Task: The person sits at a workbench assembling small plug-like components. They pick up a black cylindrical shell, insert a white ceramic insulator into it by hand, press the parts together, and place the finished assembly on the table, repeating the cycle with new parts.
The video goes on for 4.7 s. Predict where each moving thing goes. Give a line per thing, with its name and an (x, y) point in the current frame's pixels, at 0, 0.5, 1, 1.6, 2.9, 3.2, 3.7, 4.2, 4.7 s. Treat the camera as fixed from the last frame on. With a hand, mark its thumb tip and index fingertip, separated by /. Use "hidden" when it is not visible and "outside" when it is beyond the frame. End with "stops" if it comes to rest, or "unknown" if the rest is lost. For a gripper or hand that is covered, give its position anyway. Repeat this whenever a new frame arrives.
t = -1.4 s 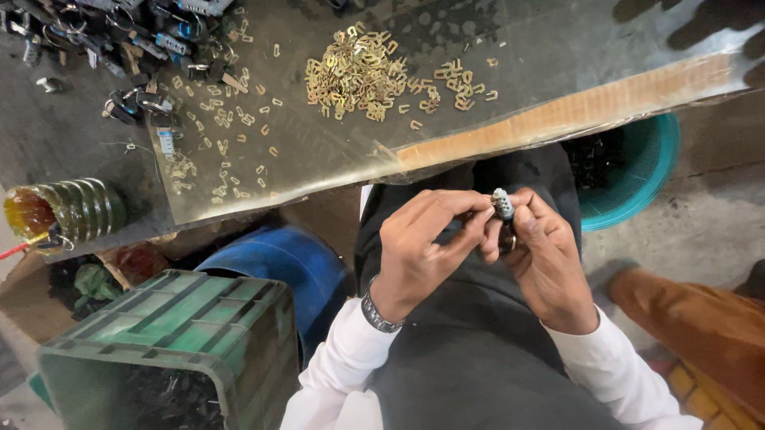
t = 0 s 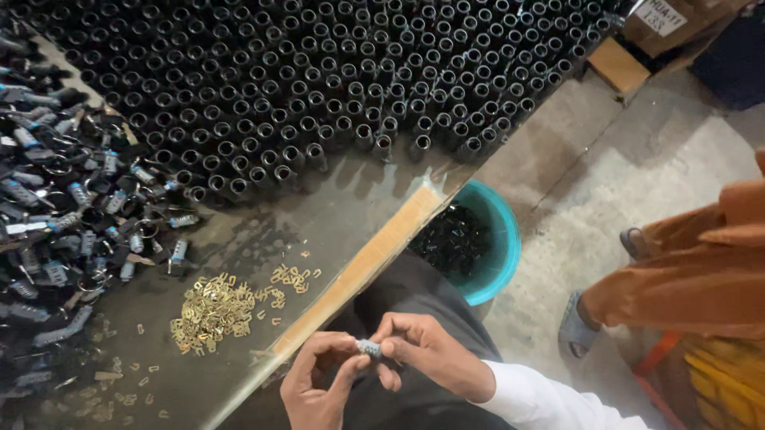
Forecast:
grey lock cylinder plug with black key: (371, 349) (367, 339) (375, 332) (374, 328) (366, 352) (355, 347) (367, 343) (400, 317) (383, 334)
black cylindrical shell: (471, 149) (471, 149) (471, 149) (471, 149) (433, 136) (440, 175) (449, 268) (441, 288) (421, 316)
left hand: (360, 357)/(348, 341) (358, 342)/(349, 338) (359, 337)/(350, 332) (358, 337)/(348, 331) (382, 357)/(375, 338) (362, 353)/(365, 330) (364, 356)/(365, 340) (392, 327)/(381, 325) (373, 349)/(367, 347)
right hand: (382, 343)/(376, 355) (381, 333)/(373, 345) (392, 328)/(385, 339) (390, 326)/(388, 333) (425, 152)/(441, 139) (426, 179)/(446, 175) (439, 293)/(441, 264) (440, 286)/(438, 273) (413, 303)/(419, 294)

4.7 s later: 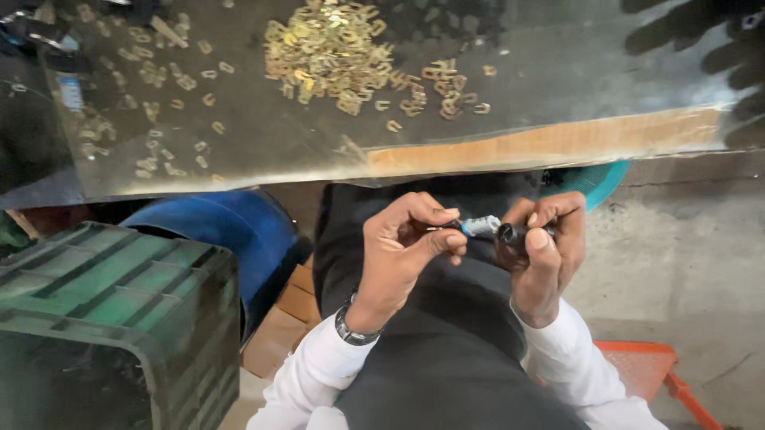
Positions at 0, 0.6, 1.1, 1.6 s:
black cylindrical shell: (522, 236) (485, 257) (587, 212) hidden
left hand: (457, 232)/(451, 223) (440, 263)/(453, 258) (450, 232)/(451, 211) outside
right hand: (538, 227)/(542, 216) (485, 231)/(485, 242) (607, 199)/(607, 192) (483, 194)/(482, 191)

